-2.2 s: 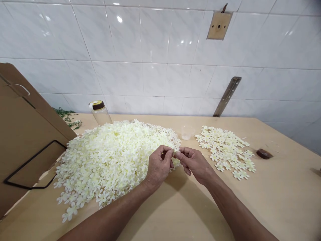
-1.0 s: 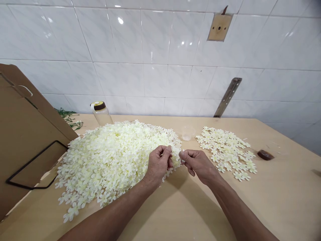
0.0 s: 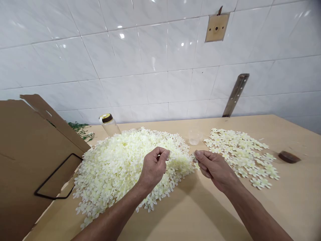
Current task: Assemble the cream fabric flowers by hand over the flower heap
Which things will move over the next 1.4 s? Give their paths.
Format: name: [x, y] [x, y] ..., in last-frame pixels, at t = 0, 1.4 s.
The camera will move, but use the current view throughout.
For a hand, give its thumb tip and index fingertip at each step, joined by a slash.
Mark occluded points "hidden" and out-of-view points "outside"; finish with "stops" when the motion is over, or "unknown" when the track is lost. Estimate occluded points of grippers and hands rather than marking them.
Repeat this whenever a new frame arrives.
left hand: [168, 151]/[167, 159] [197, 195]/[199, 200]
right hand: [196, 152]/[198, 164] [216, 149]/[213, 151]

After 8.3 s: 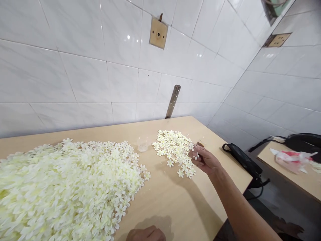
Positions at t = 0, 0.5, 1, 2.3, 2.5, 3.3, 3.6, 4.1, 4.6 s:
cream fabric flower: hidden hidden hidden [181, 173] [175, 164] [185, 165] [176, 185] [161, 195] [155, 194]
right hand: [194, 147]/[198, 152] [156, 161]/[162, 168] [88, 168]/[94, 161] [185, 168]/[184, 165] [173, 166]/[172, 161] [185, 159]/[186, 172] [180, 180]/[181, 196] [161, 204]/[155, 189] [156, 202]/[151, 195]

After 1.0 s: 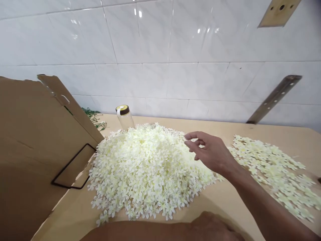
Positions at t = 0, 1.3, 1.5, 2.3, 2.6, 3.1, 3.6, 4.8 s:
cream fabric flower: hidden [273, 196] [263, 180] [289, 190] [271, 205] [245, 201] [235, 196] [214, 191]
left hand: outside outside outside outside [257, 224]/[246, 223] [250, 201]/[241, 213] [239, 195]/[234, 210] [222, 185]/[212, 198]
right hand: [185, 143]/[184, 140] [285, 194]/[282, 190] [260, 181]/[256, 174] [295, 182]/[289, 200] [282, 202]/[277, 221] [249, 209]/[238, 190] [238, 203]/[229, 193] [223, 198]/[218, 202]

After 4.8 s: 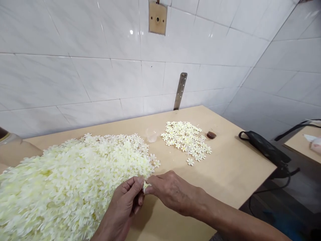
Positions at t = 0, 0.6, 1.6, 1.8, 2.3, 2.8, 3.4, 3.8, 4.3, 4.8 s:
cream fabric flower: [145, 185] [135, 177] [125, 178] [128, 178] [129, 175] [133, 184] [128, 178] [130, 182] [127, 178] [130, 178]
left hand: [146, 179]/[143, 194] [133, 176]/[136, 182] [123, 173]/[122, 188] [123, 172]/[125, 189] [123, 175]/[126, 187] [128, 179]/[129, 191] [123, 176]/[126, 185] [127, 180]/[126, 190] [122, 177]/[124, 186] [124, 177]/[127, 186]
right hand: [149, 190]/[149, 195] [135, 184]/[142, 187] [126, 186]/[119, 171] [129, 181]/[124, 179] [132, 181]/[128, 172] [134, 187]/[139, 193] [132, 183]/[125, 165] [131, 188]/[139, 192] [134, 181]/[125, 170] [133, 183]/[140, 189]

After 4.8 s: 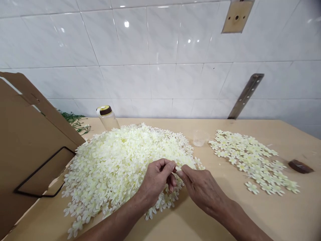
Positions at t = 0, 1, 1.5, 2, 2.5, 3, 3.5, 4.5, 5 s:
cream fabric flower: [179, 167] [180, 165] [199, 155] [202, 152] [192, 161] [190, 165] [191, 162] [187, 171] [185, 173]
left hand: [177, 162]/[177, 173] [175, 161]/[175, 168] outside/[217, 224] [197, 200]/[192, 195] [186, 167]/[189, 174] [181, 178]/[187, 178] [182, 180]/[189, 178] [188, 170]/[186, 177] [184, 168]/[183, 178]
right hand: [181, 173]/[186, 183] [185, 168]/[186, 177] [196, 158]/[192, 150] [200, 153]/[197, 148] [196, 155]/[194, 168] [192, 159]/[190, 171] [193, 159]/[186, 158] [188, 178]/[178, 157] [188, 165]/[188, 176]

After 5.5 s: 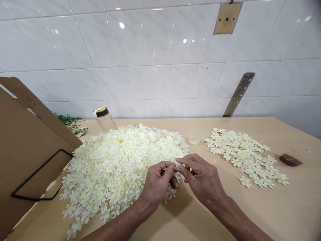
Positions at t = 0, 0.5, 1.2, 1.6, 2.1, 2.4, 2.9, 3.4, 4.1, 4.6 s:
cream fabric flower: [177, 165] [179, 166] [178, 163] [175, 171] [180, 169] [184, 170] [184, 185] [186, 186] [182, 183] [169, 166]
left hand: [177, 164]/[179, 171] [177, 163]/[182, 172] [179, 164]/[182, 175] [175, 161]/[177, 173] [177, 163]/[182, 173] [183, 167]/[183, 177] [186, 176]/[184, 190] [187, 179]/[186, 191] [184, 175]/[184, 188] [169, 156]/[168, 169]
right hand: [180, 166]/[176, 162] [183, 167]/[176, 166] [186, 168]/[180, 175] [177, 174]/[175, 181] [184, 173]/[177, 171] [189, 170]/[182, 158] [192, 143]/[194, 142] unknown

